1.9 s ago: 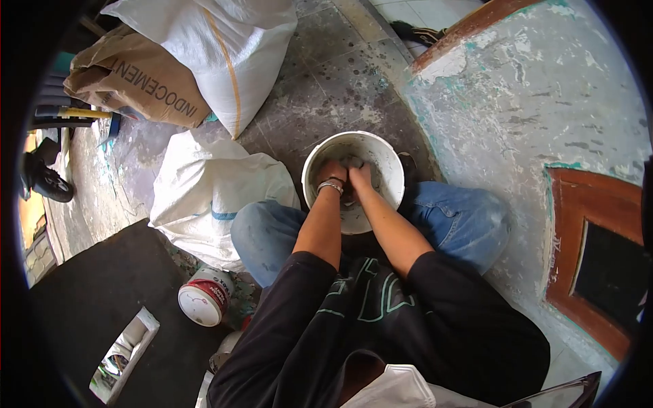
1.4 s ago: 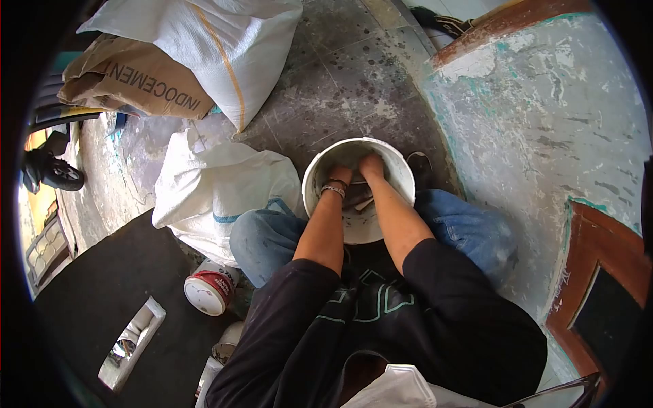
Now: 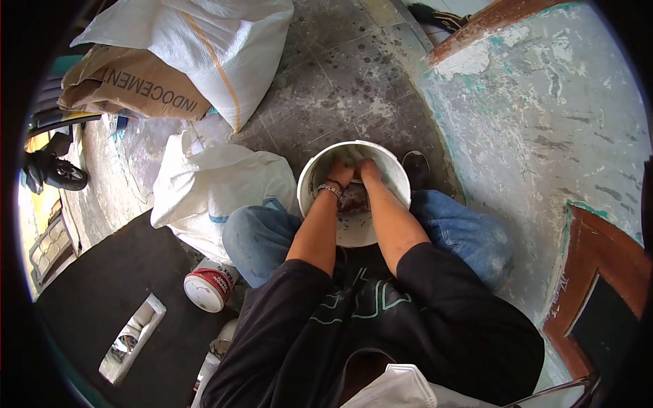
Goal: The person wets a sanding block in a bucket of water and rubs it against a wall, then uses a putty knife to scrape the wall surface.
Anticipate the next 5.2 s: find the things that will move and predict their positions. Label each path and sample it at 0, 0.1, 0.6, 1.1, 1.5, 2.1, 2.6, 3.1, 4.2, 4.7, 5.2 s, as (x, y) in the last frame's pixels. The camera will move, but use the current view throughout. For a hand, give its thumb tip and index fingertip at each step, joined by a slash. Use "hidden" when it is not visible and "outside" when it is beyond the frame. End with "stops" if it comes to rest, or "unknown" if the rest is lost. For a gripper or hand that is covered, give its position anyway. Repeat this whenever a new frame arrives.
purple sanding block wrapped in red sandpaper: (354, 175) (351, 176) (348, 178) (348, 175) (346, 175) (347, 175) (350, 168) (352, 172) (348, 168) (355, 174) (359, 155)
left hand: (344, 163)/(339, 157) (344, 161)/(340, 156) (338, 161)/(337, 159) (333, 157)/(333, 155) (337, 157)/(335, 157) (334, 160)/(327, 161) (333, 155)/(331, 154) (337, 158)/(333, 155) (353, 174)/(338, 159) (349, 167)/(325, 154) (340, 135)/(348, 132)
right hand: (354, 160)/(355, 165) (349, 162)/(354, 165) (351, 155)/(354, 155) (350, 151)/(351, 151) (344, 154)/(345, 152) (349, 160)/(351, 157) (344, 180)/(351, 151) (350, 162)/(355, 152) (352, 169)/(355, 164) (347, 178)/(352, 173) (351, 146)/(350, 136)

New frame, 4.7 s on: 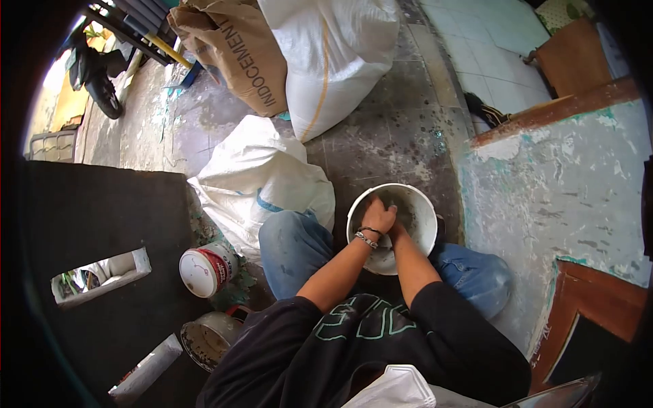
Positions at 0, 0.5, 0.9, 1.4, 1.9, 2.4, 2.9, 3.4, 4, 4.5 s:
purple sanding block wrapped in red sandpaper: (389, 216) (399, 201) (398, 201) (396, 199) (395, 198) (401, 194) (387, 198) (400, 190) (385, 207) (417, 180)
white plastic bucket: (392, 228) (392, 228) (392, 228) (392, 228) (392, 228) (392, 228) (392, 228) (393, 199) (393, 204) (396, 209)
left hand: (393, 206)/(373, 191) (399, 177)/(403, 177) (412, 190)/(407, 173) (403, 199)/(399, 181) (397, 170)/(389, 160) (404, 190)/(408, 174) (387, 174)/(380, 148) (387, 183)/(379, 162) (395, 172)/(388, 156) (416, 170)/(412, 166)
right hand: (378, 220)/(382, 218) (390, 194)/(390, 186) (392, 192)/(396, 193) (385, 192)/(386, 188) (409, 195)/(406, 185) (408, 184)/(413, 180) (388, 193)/(389, 180) (370, 196)/(370, 177) (389, 208)/(386, 195) (427, 177)/(425, 157)

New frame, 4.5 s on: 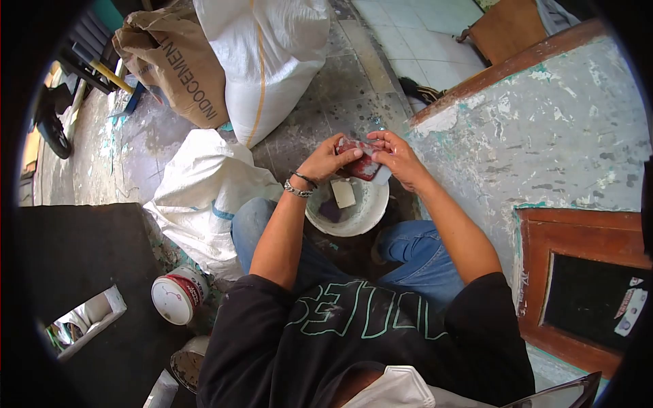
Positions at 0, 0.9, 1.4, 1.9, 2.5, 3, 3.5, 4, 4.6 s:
purple sanding block wrapped in red sandpaper: (362, 161) (360, 140) (360, 139) (356, 138) (356, 133) (350, 154) (337, 193) (333, 190) (375, 164)
left hand: (360, 151)/(355, 150) (355, 138)/(346, 124) (345, 137)/(331, 137) (346, 138)/(332, 141) (336, 127)/(334, 129) (316, 122)/(315, 130) (331, 151)/(319, 153) (331, 150)/(317, 147) (367, 159)/(363, 163)
right hand: (371, 156)/(366, 139) (369, 142)/(371, 132) (373, 127)/(372, 126) (363, 138)/(358, 132) (363, 132)/(360, 132) (356, 133)/(354, 141) (324, 188)/(327, 185) (334, 193)/(334, 185) (376, 168)/(381, 140)

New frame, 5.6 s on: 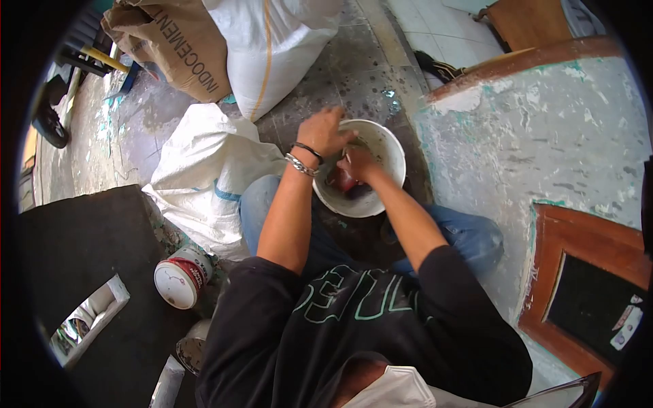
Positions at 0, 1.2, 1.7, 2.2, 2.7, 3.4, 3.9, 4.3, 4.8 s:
purple sanding block wrapped in red sandpaper: (345, 176) (353, 166) (365, 156) (335, 183) (344, 165) (368, 158) (340, 180) (451, 151) (488, 137)
left hand: (355, 133)/(341, 117) (358, 123)/(353, 114) (365, 138)/(359, 126) (354, 112)/(349, 110) (360, 123)/(356, 118) (373, 128)/(366, 128) (351, 109)/(338, 106) (357, 116)/(343, 122) (358, 115)/(343, 119)
right hand: (340, 169)/(342, 162) (357, 154)/(355, 143) (370, 135)/(374, 136) (330, 167)/(335, 161) (343, 165)/(345, 161) (392, 141)/(362, 135) (336, 203)/(338, 181) (448, 168)/(445, 136) (495, 135)/(491, 117)

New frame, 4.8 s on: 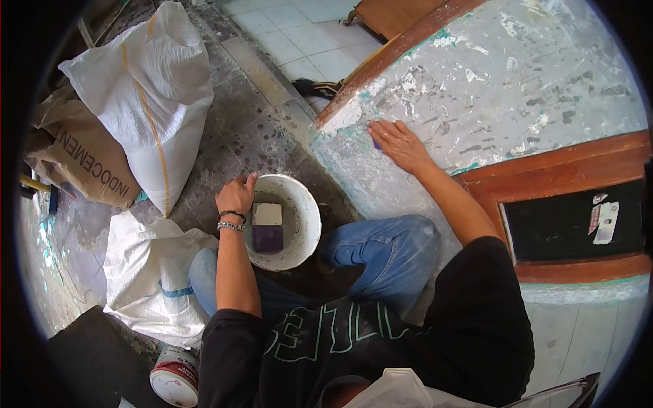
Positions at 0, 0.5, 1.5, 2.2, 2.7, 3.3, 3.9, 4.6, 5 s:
purple sanding block wrapped in red sandpaper: (380, 140) (382, 99) (453, 141) (464, 150) (451, 137) (379, 143) (359, 98) (345, 109) (355, 111)
right hand: (385, 136)/(375, 121) (392, 104)/(383, 85) (456, 153)/(456, 131) (462, 159)/(470, 140) (451, 146)/(457, 129) (381, 151)/(372, 135) (364, 105)/(360, 86) (353, 119)/(342, 104) (365, 121)/(354, 103)

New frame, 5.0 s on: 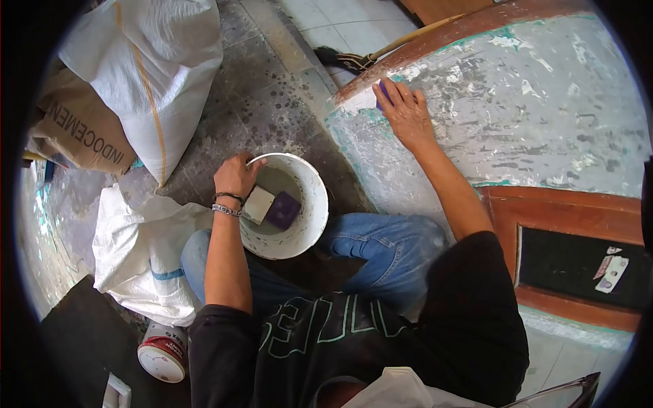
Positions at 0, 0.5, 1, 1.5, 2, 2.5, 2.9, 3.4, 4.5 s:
purple sanding block wrapped in red sandpaper: (385, 95) (378, 91) (310, 100) (278, 195) (318, 165) (399, 95) (343, 76) (275, 184) (400, 100)
right hand: (395, 107)/(385, 86) (381, 101)/(371, 81) (309, 111)/(310, 96) (266, 205)/(267, 193) (329, 181)/(310, 160) (399, 108)/(390, 89) (344, 91)/(338, 80) (276, 207)/(268, 193) (400, 117)/(389, 95)

